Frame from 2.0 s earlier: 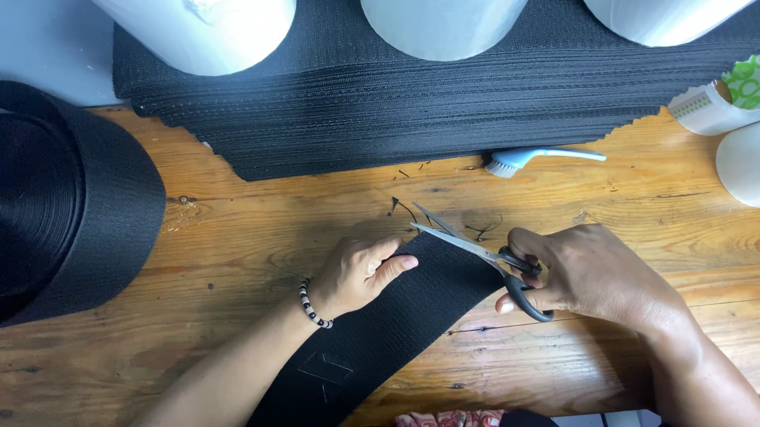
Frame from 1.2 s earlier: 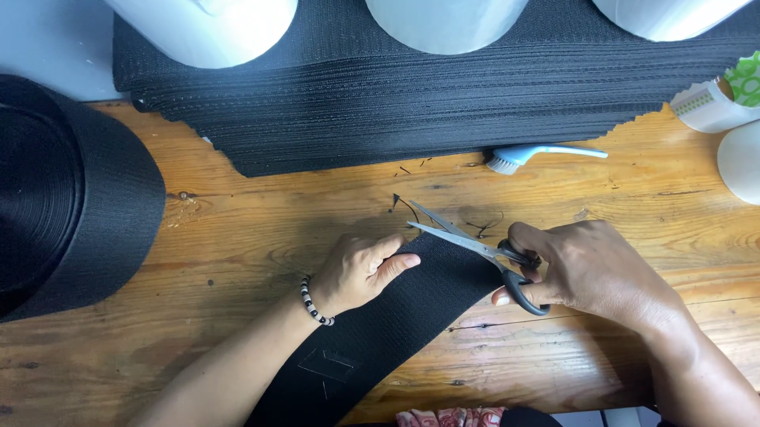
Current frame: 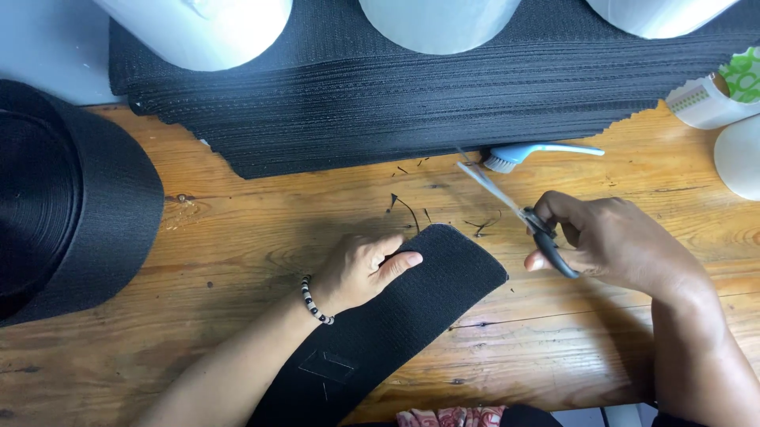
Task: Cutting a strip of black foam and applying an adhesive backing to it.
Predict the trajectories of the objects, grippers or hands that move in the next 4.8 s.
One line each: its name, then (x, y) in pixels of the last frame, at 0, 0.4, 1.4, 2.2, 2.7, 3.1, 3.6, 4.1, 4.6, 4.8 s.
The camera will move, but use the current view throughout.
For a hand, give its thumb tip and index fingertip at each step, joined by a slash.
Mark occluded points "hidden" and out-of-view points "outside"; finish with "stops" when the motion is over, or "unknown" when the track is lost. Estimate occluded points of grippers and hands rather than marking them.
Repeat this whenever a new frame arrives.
black foam strip with white backing: (374, 326) (374, 325) (375, 326) (373, 325) (363, 332) (362, 335) (337, 325) (335, 315) stops
black-handled scissors: (525, 218) (496, 252) (490, 252) (531, 228) (536, 207) (527, 245) (488, 228) (474, 231) stops
left hand: (415, 258)/(385, 265) (415, 259)/(403, 255) (415, 259)/(395, 261) (417, 257)/(403, 262) (417, 253)/(385, 263) (410, 248)/(380, 258) (383, 222)/(347, 241) (376, 212)/(346, 235) (374, 216)/(349, 237) (373, 217)/(350, 240)
right hand: (528, 267)/(546, 235) (510, 304)/(523, 259) (498, 307)/(527, 260) (534, 260)/(539, 254) (552, 231)/(554, 233) (520, 286)/(523, 275) (477, 267)/(485, 253) (459, 267)/(465, 260) stops

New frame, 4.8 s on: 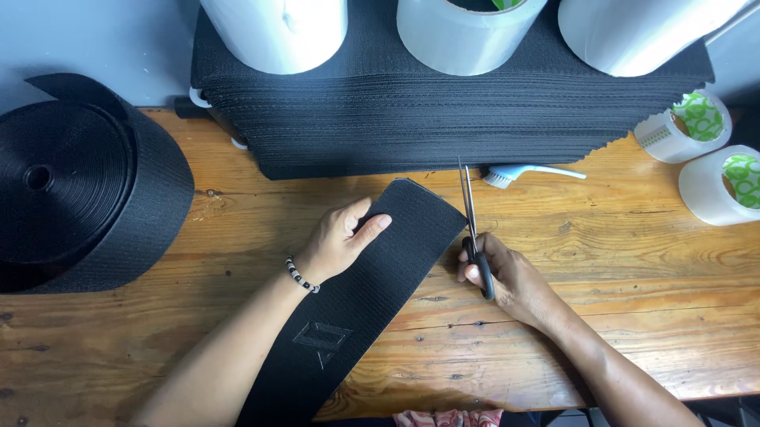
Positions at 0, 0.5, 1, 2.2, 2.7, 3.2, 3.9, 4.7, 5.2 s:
black foam strip with white backing: (346, 304) (347, 303) (344, 302) (354, 316) (352, 325) (361, 350) (356, 320) (359, 319) (363, 321)
black-handled scissors: (473, 235) (471, 237) (475, 236) (518, 234) (516, 228) (525, 223) (506, 219) (477, 239) (494, 240)
left hand: (387, 214)/(364, 235) (388, 216)/(358, 233) (384, 215)/(355, 232) (402, 224)/(368, 247) (427, 214)/(407, 199) (425, 243)/(399, 245) (395, 221)/(375, 209) (385, 221)/(373, 236) (392, 222)/(367, 247)
right hand: (459, 266)/(462, 262) (462, 269)/(465, 262) (461, 267)/(462, 261) (469, 257)/(487, 231) (482, 238)/(501, 226) (478, 241)/(498, 225) (469, 249)/(481, 233) (465, 266)/(466, 256) (465, 268)/(467, 255)

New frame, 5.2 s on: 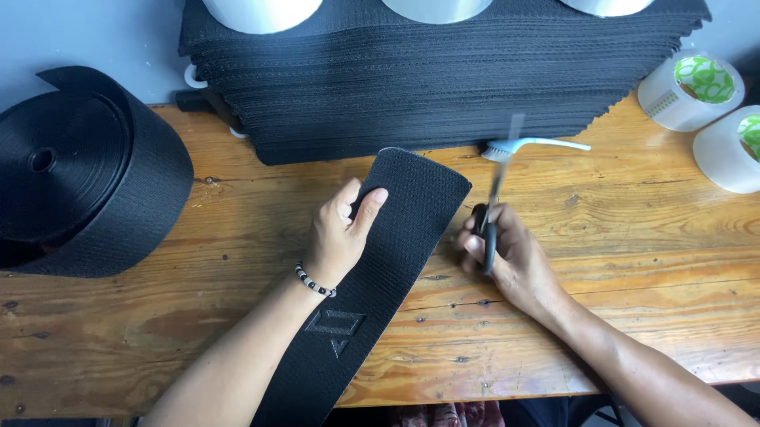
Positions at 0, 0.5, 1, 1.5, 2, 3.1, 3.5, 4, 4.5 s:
black foam strip with white backing: (356, 293) (358, 310) (358, 309) (345, 294) (340, 293) stops
black-handled scissors: (493, 208) (524, 207) (512, 202) (475, 212) (471, 213) (465, 220) stops
left hand: (383, 189)/(359, 218) (418, 209)/(385, 226) (414, 211)/(380, 229) (365, 180)/(345, 207) (372, 182)/(352, 204) (372, 186)/(351, 212) stops
right hand: (463, 238)/(466, 227) (470, 225)/(489, 209) (466, 226)/(482, 211) (464, 237)/(466, 232) (459, 239)/(460, 241) (458, 249)/(465, 255) stops

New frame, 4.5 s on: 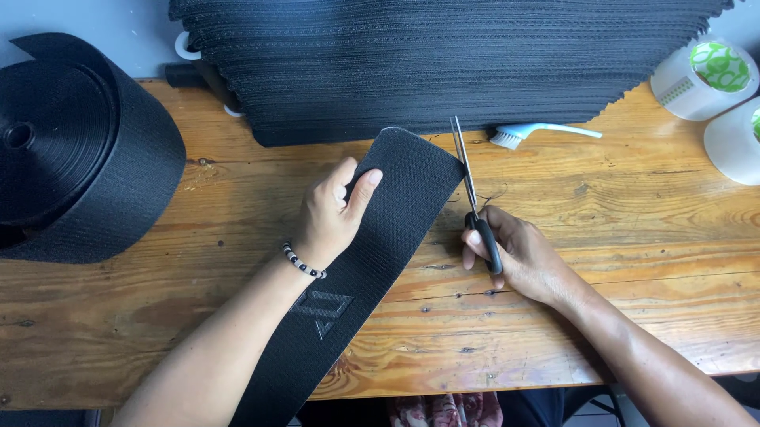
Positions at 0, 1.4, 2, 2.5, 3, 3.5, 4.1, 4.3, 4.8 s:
black-handled scissors: (475, 209) (473, 207) (474, 208) (478, 210) (484, 214) (485, 215) (483, 217) (491, 213) (585, 190)
left hand: (376, 169)/(355, 195) (375, 172)/(354, 195) (375, 174)/(356, 198) (376, 174)/(356, 198) (381, 178)/(361, 197) (382, 178)/(361, 198) (382, 179)/(362, 197) stops
right hand: (466, 233)/(469, 246) (467, 228)/(470, 244) (461, 231)/(471, 249) (469, 236)/(479, 255) (475, 242)/(494, 261) (477, 247)/(495, 265) (475, 243)/(489, 269) (486, 244)/(494, 259) (608, 219)/(607, 199)

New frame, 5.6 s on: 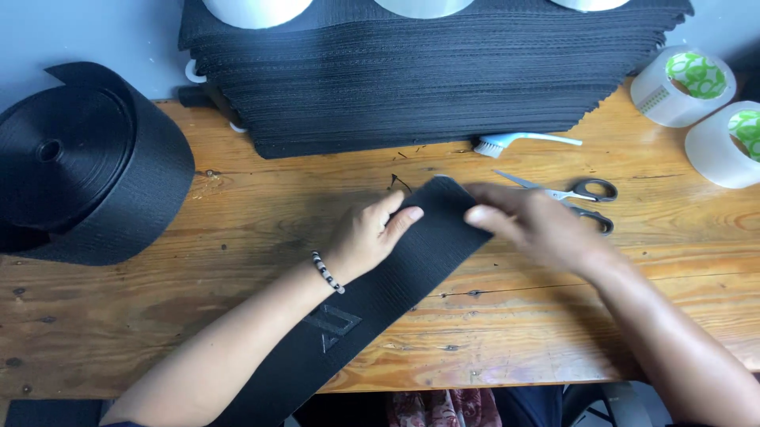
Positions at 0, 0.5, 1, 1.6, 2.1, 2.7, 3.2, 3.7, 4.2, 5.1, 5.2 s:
black foam strip with white backing: (349, 307) (378, 316) (438, 240) (459, 199) (459, 187) (449, 185) (437, 202) (438, 194) (438, 190) (444, 206) (442, 202)
left hand: (418, 211)/(395, 223) (424, 248)/(428, 202) (345, 266)/(352, 229) (295, 232)/(296, 180) (289, 205)/(291, 195) (266, 183)/(256, 198) (246, 193)/(250, 186) (248, 182)/(241, 183) (248, 185)/(246, 181) (259, 216)/(238, 143) (263, 220)/(236, 139)
right hand: (465, 214)/(454, 198) (488, 216)/(494, 235) (580, 175)/(572, 183) (618, 155)/(608, 148) (621, 151)/(616, 148) (617, 163)/(613, 166) (606, 205)/(606, 189) (600, 197)/(614, 193) (600, 195)/(613, 192) (666, 195)/(622, 177) (648, 175)/(618, 192)

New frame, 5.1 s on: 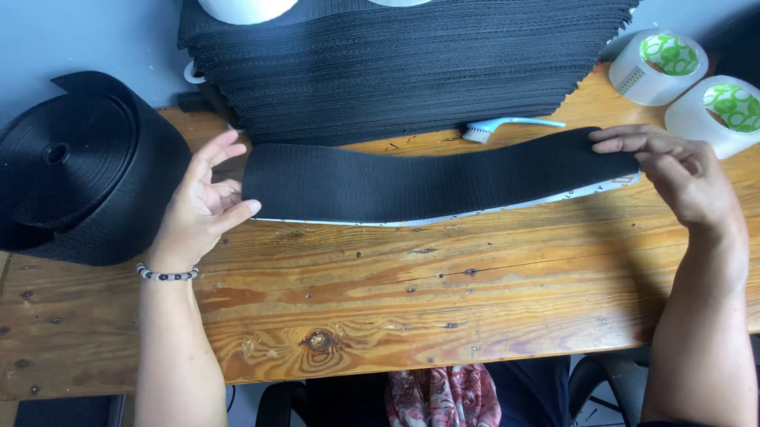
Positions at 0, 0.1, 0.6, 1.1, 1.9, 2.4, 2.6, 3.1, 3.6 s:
black foam strip with white backing: (432, 185) (431, 182) (428, 171) (424, 173) (420, 176) (399, 214) (386, 225) (369, 229) (364, 220)
left hand: (256, 205)/(233, 135) (260, 210)/(232, 133) (259, 214)/(254, 169) (264, 216)/(263, 189) (258, 220)/(257, 196) (229, 270)/(224, 225) (219, 274)/(203, 222) (375, 273)/(381, 201) (395, 239)/(394, 173)
right hand: (642, 161)/(600, 149) (624, 144)/(599, 164) (598, 172)/(620, 149) (585, 170)/(593, 149) (584, 171)/(620, 163) (560, 195)/(576, 180) (540, 203)/(531, 191) (514, 205)/(511, 176) (502, 195)/(511, 176)

